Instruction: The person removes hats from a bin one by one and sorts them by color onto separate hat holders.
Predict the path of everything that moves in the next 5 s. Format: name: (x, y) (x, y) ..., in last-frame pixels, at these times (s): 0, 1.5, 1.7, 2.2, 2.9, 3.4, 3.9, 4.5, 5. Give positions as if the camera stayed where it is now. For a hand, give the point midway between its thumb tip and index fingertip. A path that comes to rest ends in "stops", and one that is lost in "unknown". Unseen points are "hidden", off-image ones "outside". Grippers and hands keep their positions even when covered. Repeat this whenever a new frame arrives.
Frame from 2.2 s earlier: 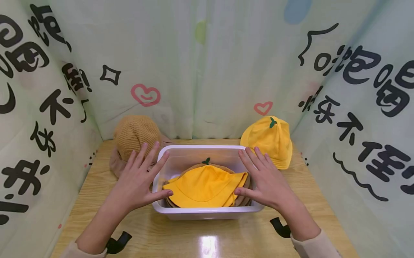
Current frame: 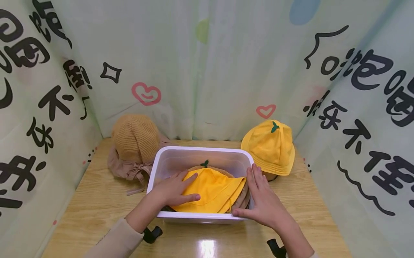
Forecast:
yellow bucket hat with green sprout: (207, 191) (205, 186) (204, 182) (199, 172) (188, 157) (170, 143) (154, 133) (120, 121) (94, 117)
left hand: (204, 184) (200, 172) (198, 169) (195, 163) (178, 147) (157, 131) (137, 122) (96, 108) (61, 100)

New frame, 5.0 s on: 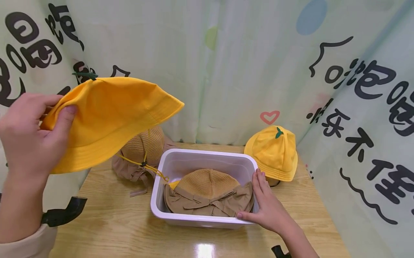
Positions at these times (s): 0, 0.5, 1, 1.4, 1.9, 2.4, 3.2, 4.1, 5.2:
yellow bucket hat with green sprout: (107, 118) (85, 119) (79, 126) (95, 139) (104, 146) (124, 151) (149, 157) (170, 159) (174, 166)
left hand: (77, 101) (49, 103) (44, 108) (65, 121) (89, 124) (113, 125) (141, 130) (159, 133) (176, 149)

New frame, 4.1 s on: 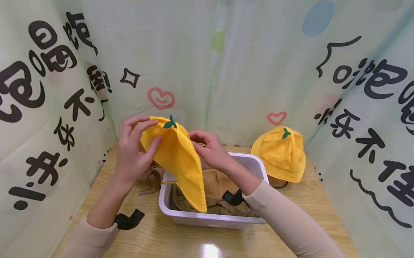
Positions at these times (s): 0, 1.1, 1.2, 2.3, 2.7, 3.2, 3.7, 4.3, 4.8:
yellow bucket hat with green sprout: (177, 158) (181, 165) (181, 165) (158, 146) (152, 140) (147, 133) (147, 130) (148, 133) (149, 137)
left hand: (167, 132) (183, 148) (182, 148) (147, 124) (139, 119) (133, 112) (132, 109) (134, 113) (136, 115)
right hand: (191, 141) (191, 144) (192, 143) (191, 129) (186, 124) (180, 118) (178, 116) (177, 119) (178, 121)

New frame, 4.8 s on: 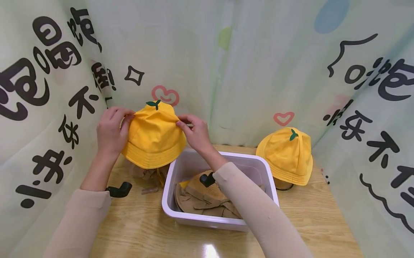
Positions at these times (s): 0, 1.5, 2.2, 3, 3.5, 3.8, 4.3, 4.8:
left hand: (140, 114) (144, 121) (173, 121) (170, 126) (169, 128) (169, 128) (165, 127) (162, 128)
right hand: (183, 120) (180, 125) (181, 125) (180, 128) (180, 128) (179, 129) (176, 125) (168, 122)

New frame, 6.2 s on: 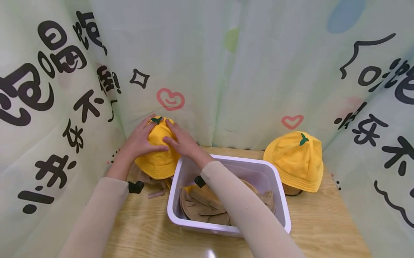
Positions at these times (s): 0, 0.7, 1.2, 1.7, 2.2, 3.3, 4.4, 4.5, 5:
yellow bucket hat with green sprout: (158, 148) (161, 148) (162, 149) (162, 149) (163, 147) (175, 138) (227, 152) (234, 151) (256, 152)
left hand: (170, 135) (172, 133) (172, 134) (175, 138) (165, 123) (194, 113) (215, 130) (220, 134) (241, 134)
right hand: (171, 128) (184, 134) (202, 136) (212, 141) (212, 143) (203, 130) (243, 124) (249, 123) (280, 122)

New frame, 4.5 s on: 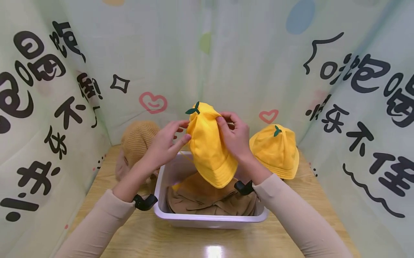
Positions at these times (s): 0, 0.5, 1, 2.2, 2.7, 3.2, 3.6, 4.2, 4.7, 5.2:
yellow bucket hat with green sprout: (211, 145) (231, 144) (249, 132) (275, 128) (279, 133) (278, 139) (279, 147) (277, 147) (276, 148) (274, 149)
left hand: (197, 129) (217, 129) (234, 115) (259, 110) (264, 114) (265, 123) (276, 130) (287, 136) (286, 139) (284, 142)
right hand: (222, 118) (250, 115) (276, 107) (304, 104) (307, 110) (304, 117) (300, 126) (298, 127) (297, 123) (290, 130)

